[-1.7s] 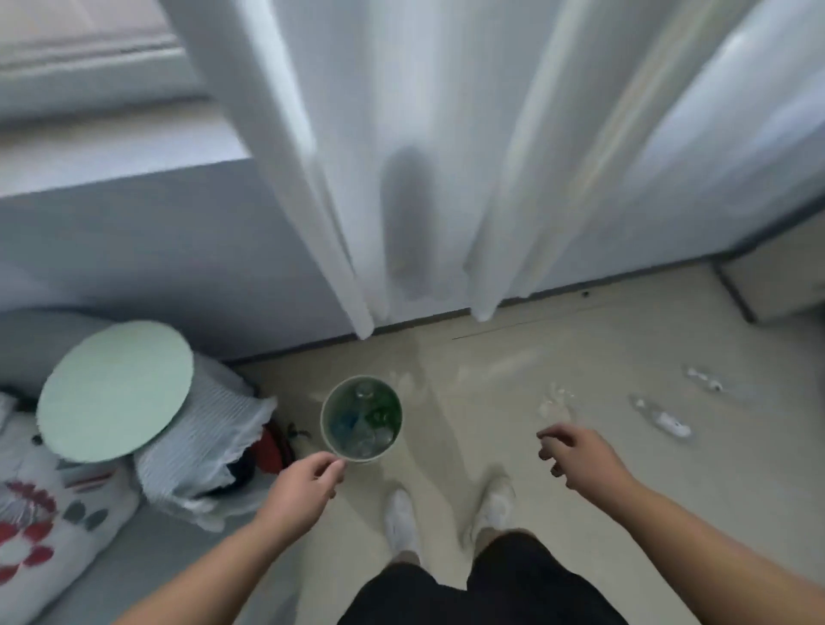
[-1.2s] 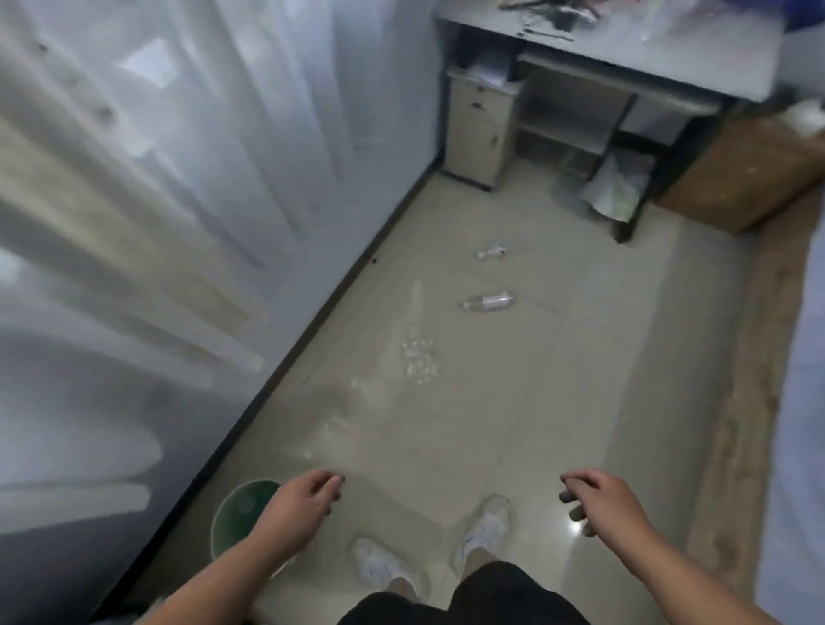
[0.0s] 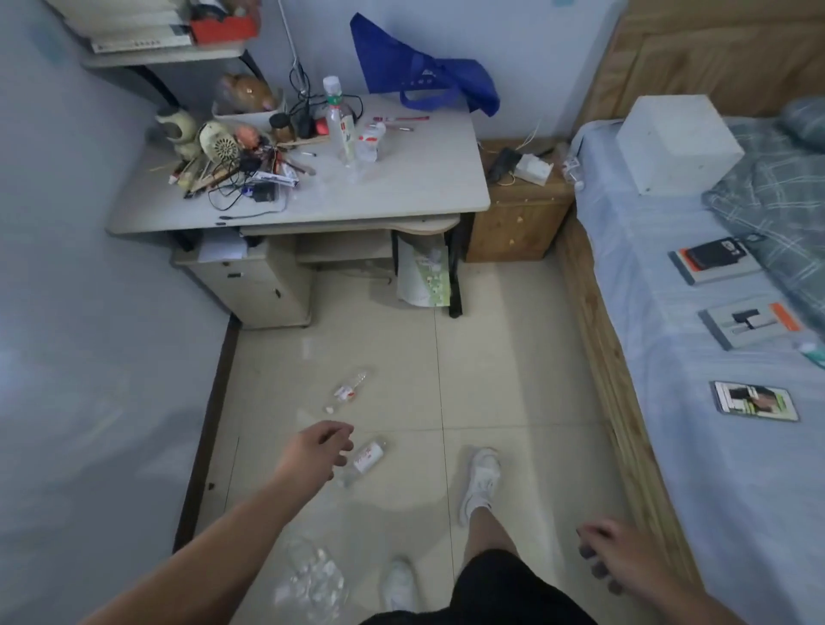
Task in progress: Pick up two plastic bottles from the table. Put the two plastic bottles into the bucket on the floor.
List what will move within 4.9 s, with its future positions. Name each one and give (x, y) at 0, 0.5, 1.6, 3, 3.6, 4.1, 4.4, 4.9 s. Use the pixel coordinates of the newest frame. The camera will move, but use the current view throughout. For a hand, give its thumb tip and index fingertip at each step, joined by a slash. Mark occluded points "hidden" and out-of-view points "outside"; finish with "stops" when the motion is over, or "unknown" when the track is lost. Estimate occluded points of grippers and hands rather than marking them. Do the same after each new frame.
green-label plastic bottle: (340, 126) (340, 126) (336, 118) (349, 275) (577, 507) outside outside outside
clear bottle with red Wahaha label: (369, 146) (369, 146) (363, 146) (341, 208) (379, 369) (334, 528) outside outside
left hand: (344, 433)/(353, 436) (355, 345)/(367, 353) (347, 127)/(322, 117) (368, 281)/(349, 298) (564, 488)/(580, 541) outside outside outside
right hand: (585, 540)/(582, 550) (545, 299)/(544, 307) (351, 138)/(374, 150) (371, 206)/(338, 208) (414, 352)/(372, 364) (366, 506)/(325, 520) outside outside

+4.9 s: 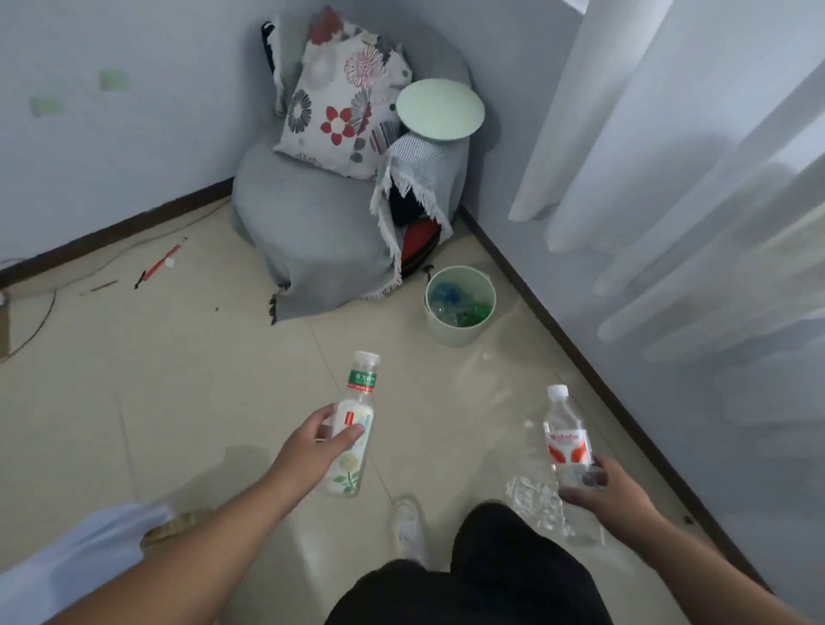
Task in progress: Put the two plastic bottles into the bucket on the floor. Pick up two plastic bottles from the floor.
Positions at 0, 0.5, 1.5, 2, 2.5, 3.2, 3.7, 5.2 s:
green-label plastic bottle: (352, 428) (405, 299) (445, 283) (456, 299) stops
clear bottle with red Wahaha label: (571, 461) (565, 328) (477, 293) (475, 302) (470, 294) (470, 286) (471, 286) (477, 287)
blue plastic bottle: (445, 295) (445, 295) (445, 295) (445, 295) (445, 295) (448, 290) (455, 283) (460, 276)
left hand: (359, 427)/(345, 409) (408, 291)/(392, 289) (450, 273)/(447, 276) (460, 287)/(455, 291) (452, 287)/(452, 290) (455, 288)/(450, 290) (457, 286)/(454, 275) (446, 243)/(447, 247)
right hand: (556, 495)/(583, 463) (554, 345)/(568, 329) (479, 281)/(480, 288) (475, 290)/(475, 295) (469, 280)/(472, 287) (476, 270)/(480, 277) (468, 275)/(475, 277) (506, 280)/(502, 284)

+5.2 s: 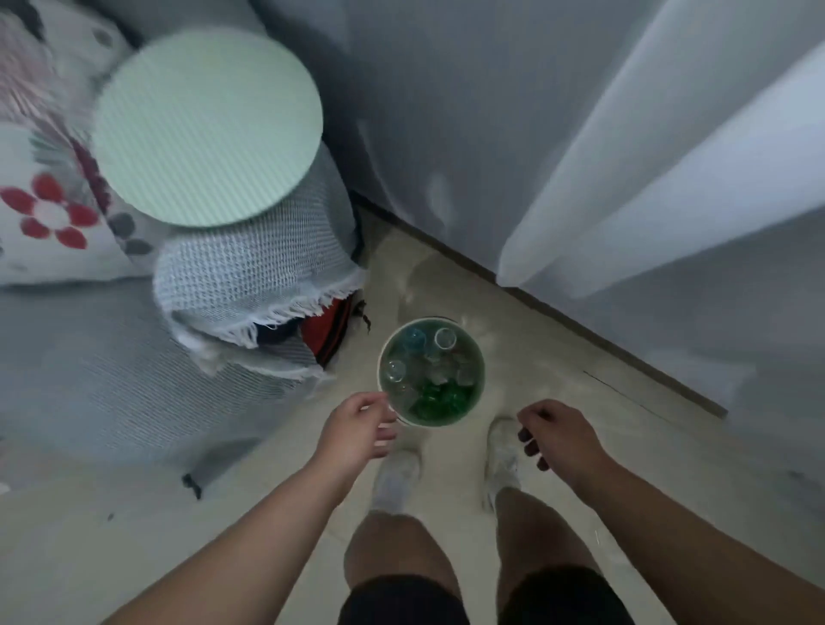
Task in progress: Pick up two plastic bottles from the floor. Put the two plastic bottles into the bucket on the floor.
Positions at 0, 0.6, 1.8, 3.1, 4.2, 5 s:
left hand: (384, 401)/(390, 399) outside outside outside outside outside
right hand: (524, 418)/(520, 428) outside outside outside outside outside

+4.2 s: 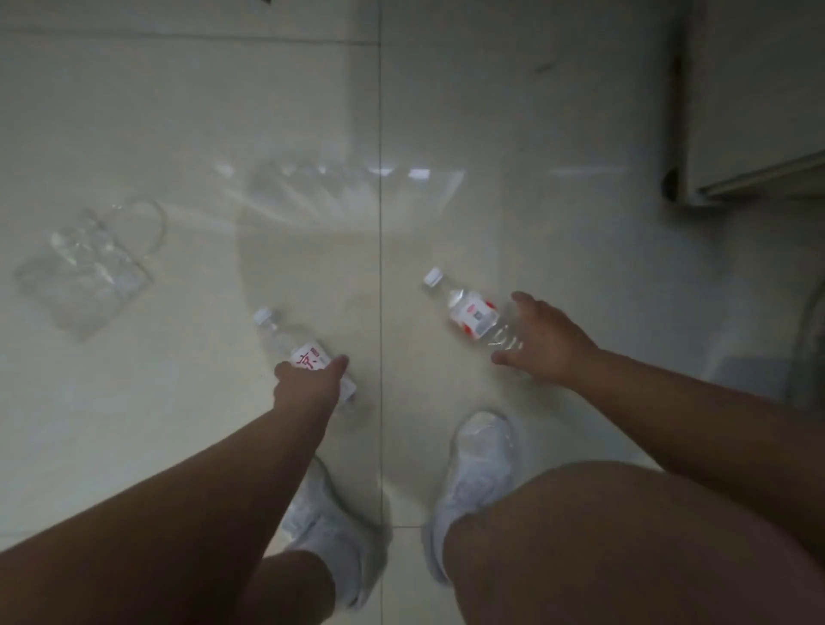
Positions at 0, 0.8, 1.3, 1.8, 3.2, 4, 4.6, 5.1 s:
clear bottle with wide white label: (305, 357) hidden hidden hidden hidden outside outside outside
clear bottle with red and white label: (476, 316) hidden hidden hidden hidden outside outside outside

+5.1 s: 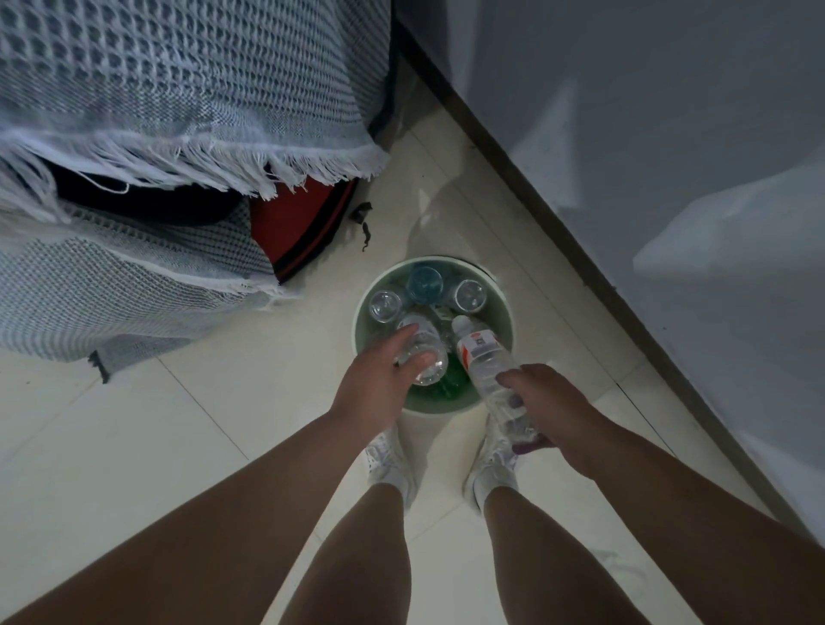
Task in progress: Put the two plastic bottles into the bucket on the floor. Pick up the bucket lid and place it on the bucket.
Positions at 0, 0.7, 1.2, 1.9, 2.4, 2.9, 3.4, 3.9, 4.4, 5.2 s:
clear bottle with wide white label: (423, 349) (426, 339) (421, 344) (406, 337) stops
clear bottle with red and white label: (492, 374) (491, 372) (470, 368) (430, 336) (441, 328) stops
left hand: (427, 350)/(416, 321) (430, 336)/(432, 316) (430, 336)/(433, 323) (402, 366)/(406, 355) (440, 383)/(433, 364) (394, 391)/(402, 387) outside unknown
right hand: (497, 378)/(506, 380) (511, 378)/(508, 362) (485, 378)/(488, 361) (441, 370)/(453, 340) (452, 355)/(461, 339) (483, 378)/(485, 383) outside unknown

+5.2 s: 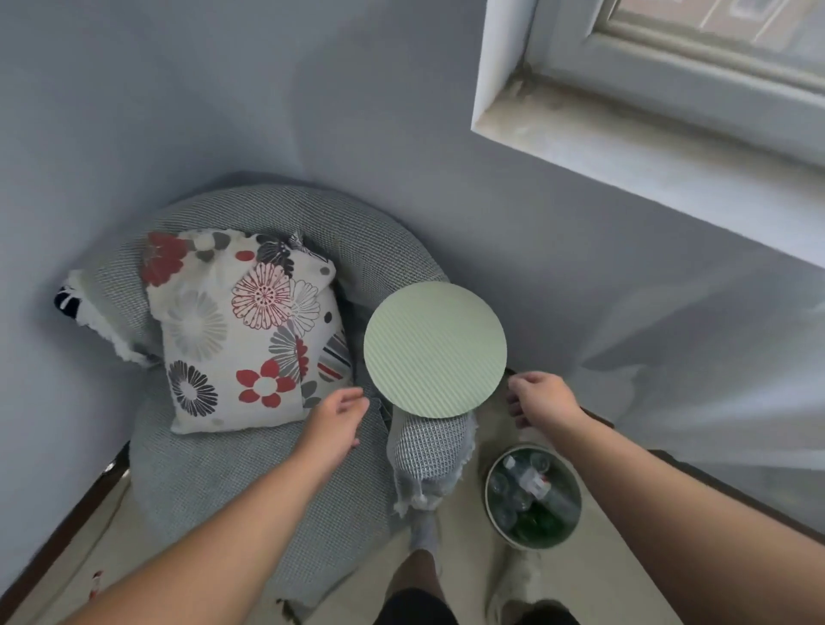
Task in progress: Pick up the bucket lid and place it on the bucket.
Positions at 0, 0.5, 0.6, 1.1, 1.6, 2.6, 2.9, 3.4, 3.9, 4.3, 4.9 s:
round pale green bucket lid: (434, 349) (437, 349) (443, 353) (567, 471) (567, 535) (536, 497) stops
left hand: (365, 398)/(364, 387) (376, 359)/(373, 343) (380, 363)/(377, 345) (490, 468)/(488, 445) (512, 521)/(511, 497) (497, 479)/(496, 471) (500, 479)/(501, 475) (503, 463)/(498, 470) (505, 460)/(504, 462) stops
right hand: (514, 384)/(506, 390) (507, 371)/(496, 368) (516, 376)/(504, 373) (659, 516)/(644, 507) (626, 581)/(618, 579) (575, 540)/(575, 535) (574, 539)/(575, 535) (586, 521)/(582, 532) (580, 508)/(582, 521) (578, 507)/(581, 522) (580, 513)/(579, 516)

